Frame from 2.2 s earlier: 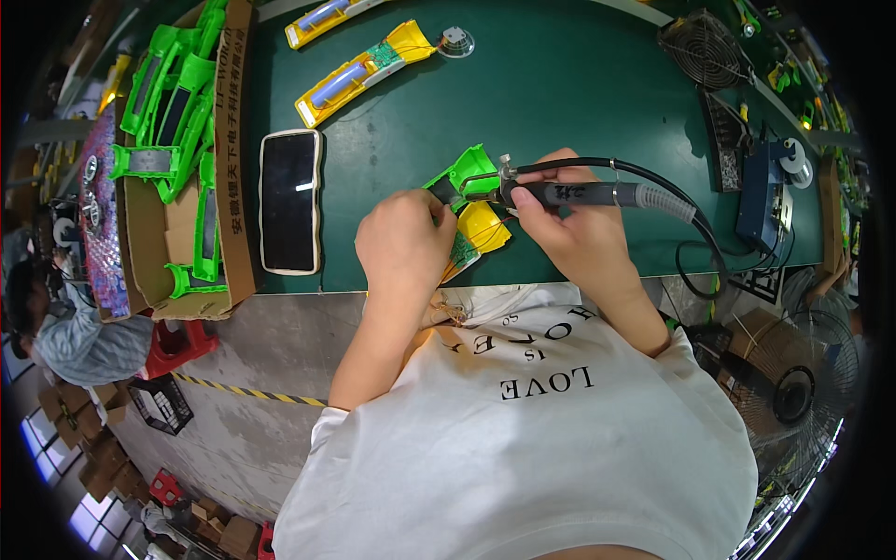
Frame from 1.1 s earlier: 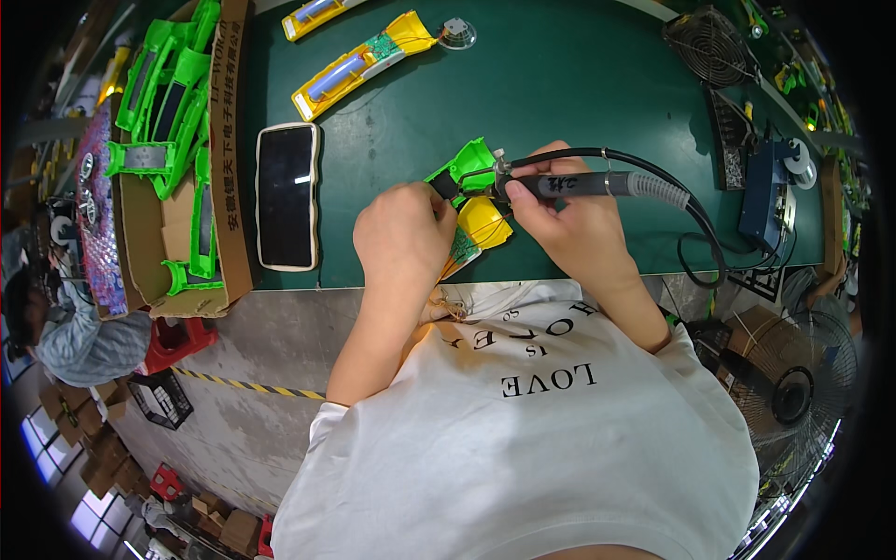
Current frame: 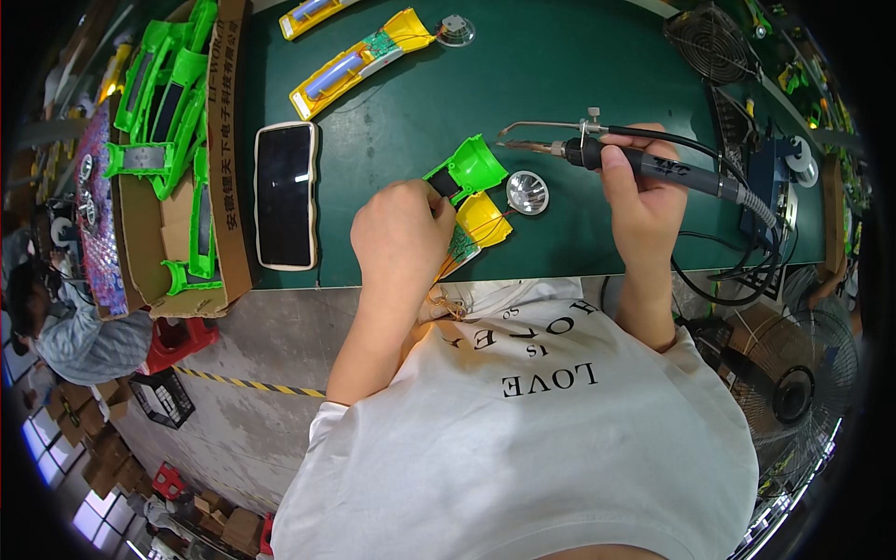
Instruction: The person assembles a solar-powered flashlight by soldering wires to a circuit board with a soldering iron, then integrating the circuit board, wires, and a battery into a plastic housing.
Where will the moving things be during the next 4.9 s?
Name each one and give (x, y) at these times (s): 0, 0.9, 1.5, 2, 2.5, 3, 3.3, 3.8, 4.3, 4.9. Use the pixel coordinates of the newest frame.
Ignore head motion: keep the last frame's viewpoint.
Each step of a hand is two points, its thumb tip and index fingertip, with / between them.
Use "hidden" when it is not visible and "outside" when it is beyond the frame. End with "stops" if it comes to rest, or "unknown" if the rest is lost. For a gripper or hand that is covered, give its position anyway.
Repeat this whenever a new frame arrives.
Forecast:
soldering iron: (637, 162) (654, 163) (660, 162) (661, 167) (666, 181) (667, 191) (653, 219) (639, 231) (651, 230) (674, 209)
green housing half with solar panel: (448, 179) (422, 209) (422, 209) (448, 200) (464, 229) (457, 226) outside outside outside outside
yellow housing with battery and circuit board: (463, 239) (463, 239) (463, 239) (463, 239) (480, 261) (476, 195) outside outside stops
yellow housing with battery and circuit board: hidden hidden hidden hidden outside outside outside outside outside (508, 186)
left hand: (438, 206)/(429, 206) (518, 393)/(490, 367) (424, 201)/(410, 159) (425, 218)/(416, 190) (439, 248)/(430, 212) (449, 253)/(423, 207) (551, 1)/outside outside outside (508, 215)/(499, 166)
right hand: (600, 152)/(604, 143) (644, 154)/(648, 140) (650, 154)/(653, 140) (645, 159)/(649, 146) (649, 169)/(653, 158) (653, 177)/(656, 170) (646, 211)/(649, 209) (628, 233)/(633, 224) (644, 227)/(645, 223) (689, 209)/(678, 200)

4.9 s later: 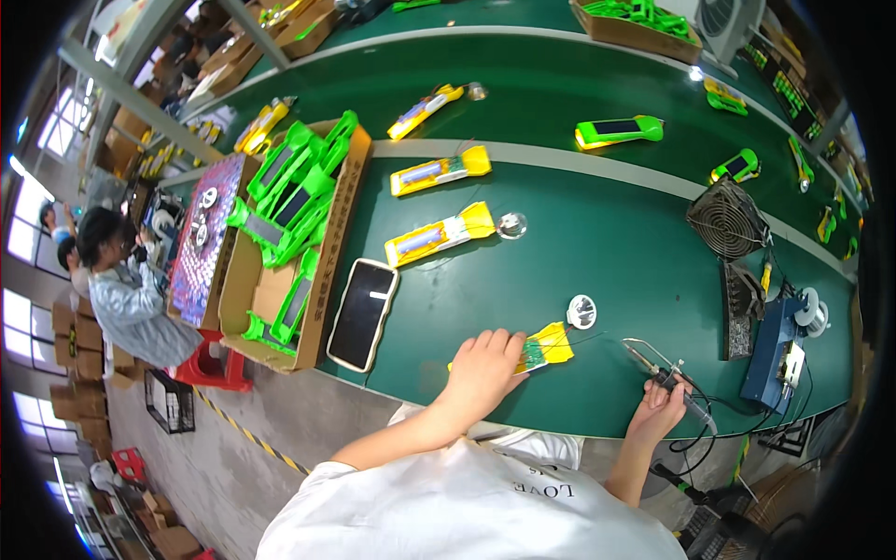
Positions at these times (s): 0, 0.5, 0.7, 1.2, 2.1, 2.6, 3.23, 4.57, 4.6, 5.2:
soldering iron: (669, 382) (672, 374) (671, 378) (671, 382) (675, 378) (601, 343) (561, 326) stops
yellow housing with battery and circuit board: (526, 353) (483, 372) stops
green housing half with solar panel: (262, 228) (263, 226) (257, 221) (485, 321) (503, 327) (497, 327) (496, 324) (497, 326) (497, 326) hidden
left hand: (522, 375)/(522, 337) (267, 231)/(257, 244) (260, 233)/(255, 239) (453, 324)/(454, 315) (528, 386)/(533, 379) (456, 365)/(453, 358) (456, 350)/(456, 345) stops
right hand: (682, 382)/(675, 375) (687, 379)/(678, 370) (683, 379)/(675, 370) (687, 386)/(680, 373) (692, 382)/(682, 372) (598, 343)/(598, 328) (534, 330)/(540, 319) stops

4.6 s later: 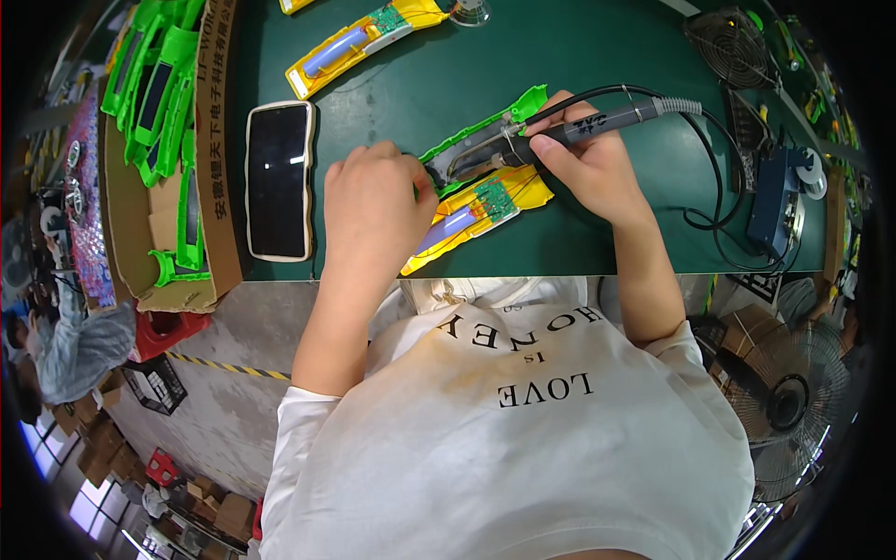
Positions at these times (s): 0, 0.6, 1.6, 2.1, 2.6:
soldering iron: (567, 134) (562, 136) (568, 133) (602, 122) (594, 92)
right hand: (531, 143)/(532, 129) (533, 145)/(531, 134) (538, 141)/(536, 127) (586, 116)/(580, 108) (589, 80)/(581, 79)

